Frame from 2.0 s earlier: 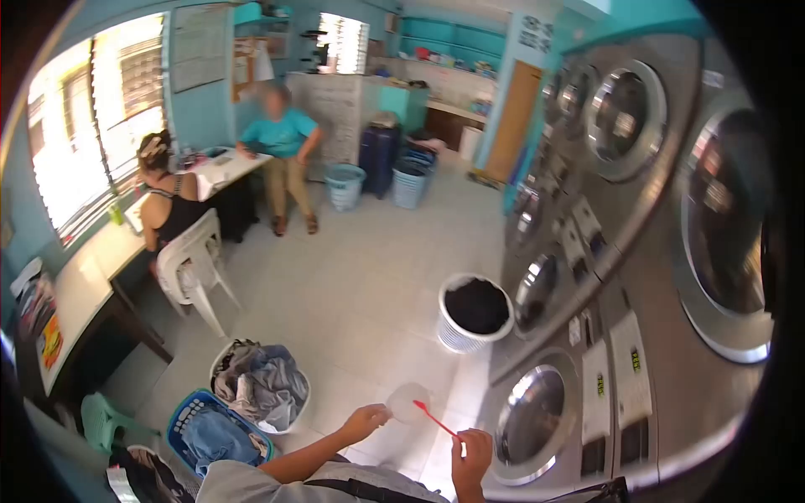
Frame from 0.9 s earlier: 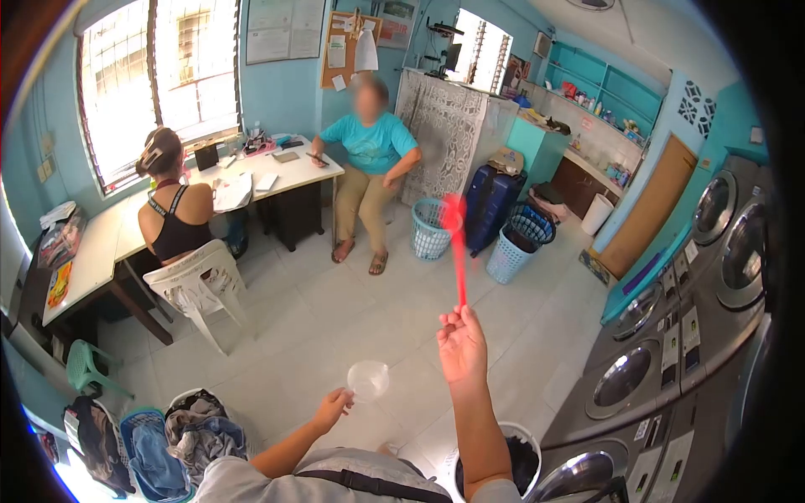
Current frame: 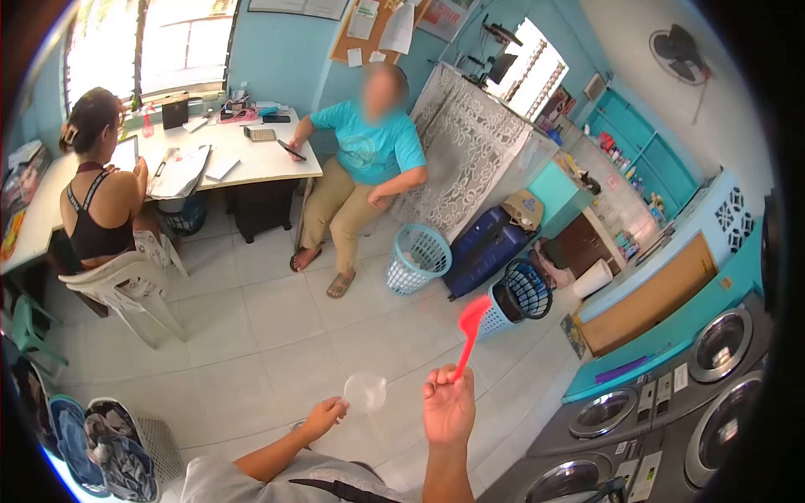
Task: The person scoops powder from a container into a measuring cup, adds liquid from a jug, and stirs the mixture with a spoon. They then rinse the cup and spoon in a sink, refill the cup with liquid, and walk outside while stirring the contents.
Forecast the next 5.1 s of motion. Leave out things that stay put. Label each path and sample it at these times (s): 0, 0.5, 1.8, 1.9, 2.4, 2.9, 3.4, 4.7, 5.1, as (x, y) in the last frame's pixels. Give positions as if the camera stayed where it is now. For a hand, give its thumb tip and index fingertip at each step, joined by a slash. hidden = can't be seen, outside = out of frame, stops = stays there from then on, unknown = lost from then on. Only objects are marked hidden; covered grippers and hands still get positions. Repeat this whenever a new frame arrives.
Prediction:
clear plastic measuring cup: (365, 392) (386, 344) (428, 266) stops
red plastic spoon: (469, 340) (446, 304) (461, 236) (467, 234) (460, 238) (458, 241) (465, 236) stops
left hand: (344, 405)/(346, 413) (373, 357)/(374, 365) (417, 274)/(417, 280) stops
right hand: (459, 381)/(456, 377) (491, 310)/(488, 312) (491, 245)/(490, 248) (496, 243)/(494, 246) (490, 244)/(487, 249) (489, 243)/(486, 249) (492, 240)/(489, 247) (498, 235)/(493, 241) (498, 234)/(494, 240)

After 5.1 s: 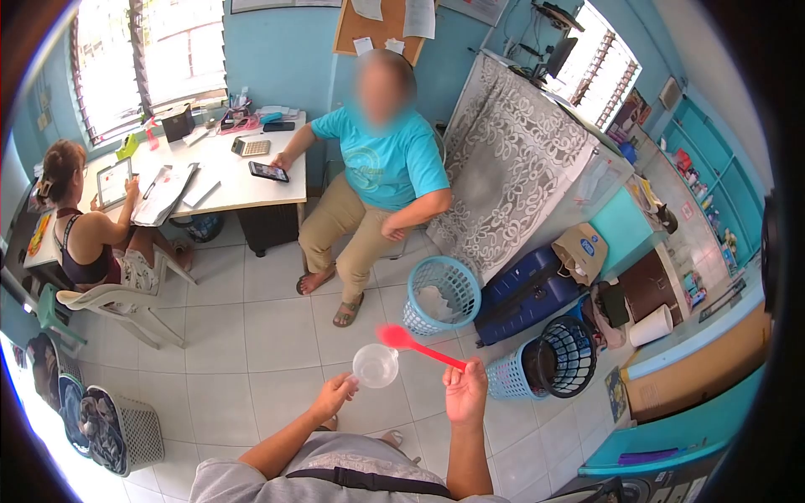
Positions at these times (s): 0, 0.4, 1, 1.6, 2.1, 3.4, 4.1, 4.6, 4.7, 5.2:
clear plastic measuring cup: (375, 366) (405, 370) (570, 415) (633, 406) (658, 391) (667, 301) (664, 282) (668, 267) (667, 263) (653, 232)
red plastic spoon: (423, 348) (458, 350) (606, 433) (649, 404) (672, 387) (677, 297) (672, 279) (670, 269) (668, 265) (654, 232)
left hand: (354, 379)/(360, 380) (382, 382)/(385, 385) (564, 414)/(557, 419) (632, 401)/(627, 403) (657, 389)/(655, 388) (667, 301)/(665, 303) (663, 281)/(662, 284) (667, 266)/(667, 270) (665, 263)/(665, 266) (652, 232)/(651, 235)
right hand: (475, 362)/(468, 369) (507, 371)/(499, 378) (622, 449)/(620, 452) (653, 411)/(654, 414) (672, 394)/(675, 394) (679, 294)/(679, 294) (675, 278)/(675, 278) (706, 260)/(704, 255) (705, 257)/(705, 252) (680, 223)/(675, 221)

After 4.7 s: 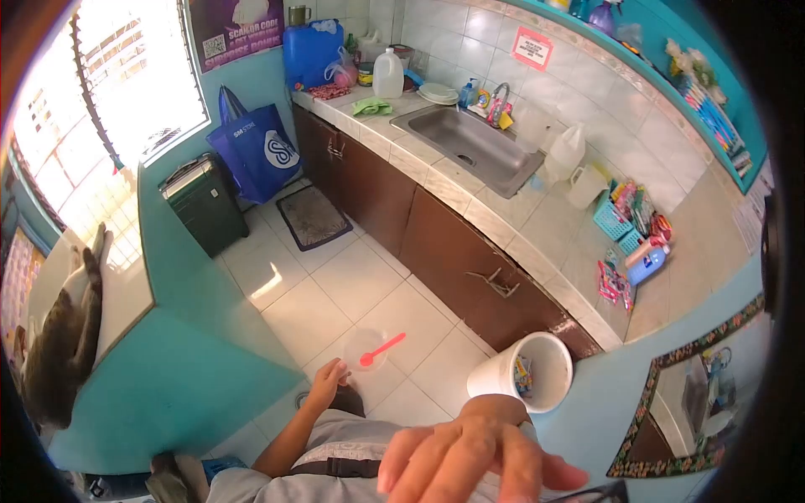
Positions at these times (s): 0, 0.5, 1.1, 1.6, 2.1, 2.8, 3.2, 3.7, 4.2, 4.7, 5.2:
clear plastic measuring cup: (365, 350) (333, 213) (345, 107) (359, 83) stops
red plastic spoon: (382, 348) (343, 203) (351, 102) (365, 80) stops
clear square powder container: hidden (400, 59) (400, 59) (400, 59) (400, 59) (400, 58) (400, 60) (403, 53) (407, 24) (417, 59) (405, 86)
black container lid with red rim: hidden (400, 48) (400, 48) (400, 48) (400, 48) (400, 47) (401, 48) (404, 40) (409, 13) (415, 39) (406, 61)
left hand: (341, 361)/(347, 371) (316, 222)/(321, 232) (336, 111)/(338, 119) (350, 83)/(350, 90) (350, 84)/(349, 82) (391, 50)/(393, 41) (390, 53)/(393, 45) (395, 45)/(399, 34) (401, 18)/(401, 4) (406, 50)/(410, 37) (396, 75)/(400, 64)
right hand: (568, 470)/outside (390, 118)/(370, 121) (411, 106)/(408, 109) (411, 49)/(411, 51) (400, 38)/(403, 39) (404, 49)/(409, 58) (404, 45)/(408, 56) (406, 42)/(406, 48) (412, 14)/(412, 18) (422, 44)/(424, 53) (414, 74)/(415, 84)

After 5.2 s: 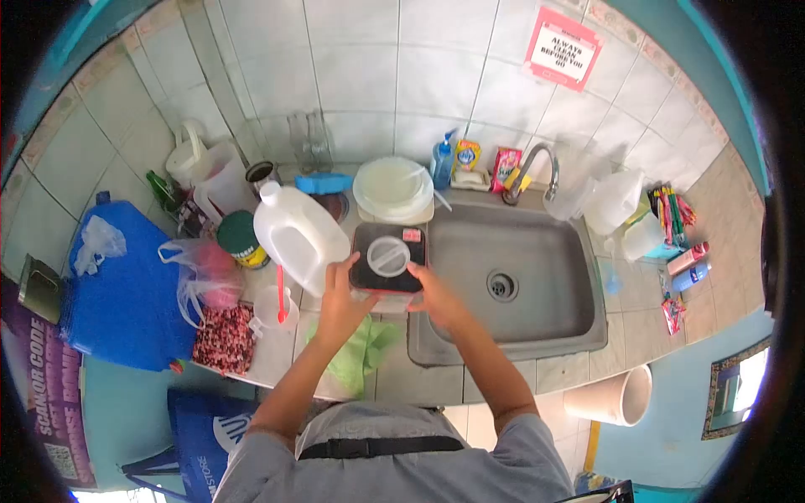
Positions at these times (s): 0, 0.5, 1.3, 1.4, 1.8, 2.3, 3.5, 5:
clear square powder container: (389, 279) (384, 281) (381, 265) stops
black container lid with red rim: (389, 257) (385, 255) (285, 301) (293, 330) (346, 342) stops
black-handled measuring scoop: hidden hidden (369, 273) (362, 275) (357, 279) (372, 252) (361, 279) (404, 265)
left hand: (381, 300)/(357, 256) (385, 263)/(383, 249) (262, 300)/(286, 282) (275, 321)/(297, 310) (338, 341)/(350, 334) (306, 345)/(308, 344) (258, 347)/(247, 340) (267, 345)/(251, 332)
right hand: (414, 264)/(407, 262) (434, 266)/(416, 264) (393, 262)/(388, 250) (373, 272)/(367, 262) (361, 288)/(353, 278) (382, 254)/(383, 245) (369, 282)/(379, 278) (445, 267)/(440, 276)

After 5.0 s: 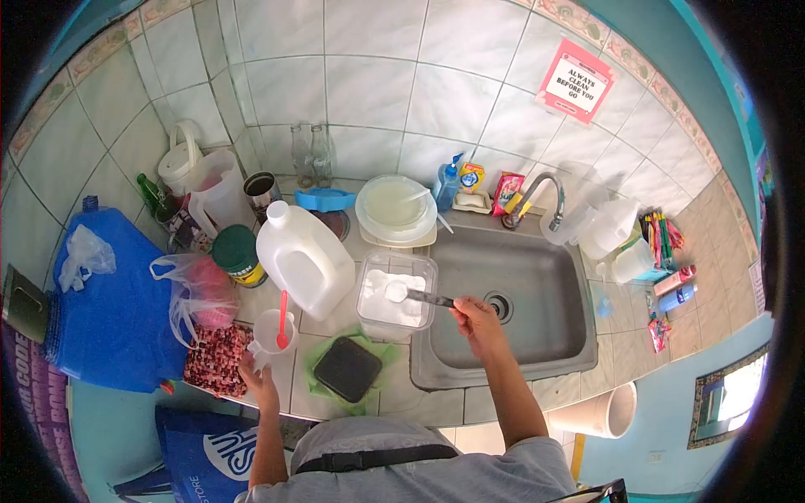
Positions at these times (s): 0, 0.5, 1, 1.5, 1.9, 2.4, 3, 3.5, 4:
clear plastic measuring cup: (274, 333) (274, 333) (270, 337) (317, 331) (312, 328) (318, 320) stops
red plastic spoon: (283, 319) (281, 317) (272, 321) (324, 312) (322, 291) (326, 293) stops
black-handled measuring scoop: (419, 296) (421, 292) (428, 285) (391, 286) (346, 330) (383, 297) (409, 300) (388, 309) (419, 287)
left hand: (266, 369)/(248, 355) (271, 358)/(254, 346) (267, 366)/(261, 354) (316, 365)/(301, 350) (314, 361)/(297, 347) (317, 353)/(301, 338) stops
right hand: (460, 299)/(455, 308) (458, 301)/(455, 309) (462, 294)/(459, 302) (438, 294)/(438, 301) (382, 353)/(382, 350) (424, 306)/(428, 306) (420, 309)/(427, 304) (401, 302)/(408, 301) (454, 285)/(453, 296)

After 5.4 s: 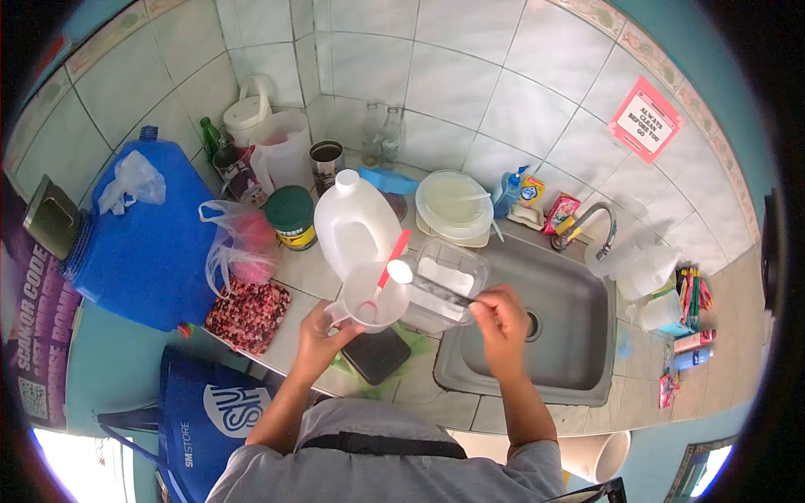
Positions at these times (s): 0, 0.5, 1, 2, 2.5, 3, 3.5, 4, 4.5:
clear plastic measuring cup: (374, 297) (370, 295) (373, 294) (313, 300) stops
red plastic spoon: (387, 270) (386, 261) (391, 259) (314, 278) stops
black container lid with red rim: (376, 353) (376, 353) (376, 353) (376, 353) (376, 353) (371, 354) (383, 349) (451, 277) (450, 275)
black-handled measuring scoop: (433, 288) (394, 307) (399, 309) (441, 294) (441, 294) (441, 294) (441, 294) hidden hidden
left hand: (362, 328)/(349, 311) (360, 331)/(345, 316) (361, 329)/(348, 314) (310, 326)/(301, 320) (294, 343)/(267, 327) (287, 317)/(265, 298) (280, 292)/(271, 274) (384, 291)/(385, 275) (408, 286)/(406, 264)
right hand: (470, 309)/(476, 303) (431, 333)/(431, 331) (431, 341)/(436, 336) (428, 340)/(431, 330) (402, 341)/(407, 330) (396, 349)/(392, 347) (425, 366)/(422, 350) (453, 325)/(454, 316) (426, 308)/(431, 268)

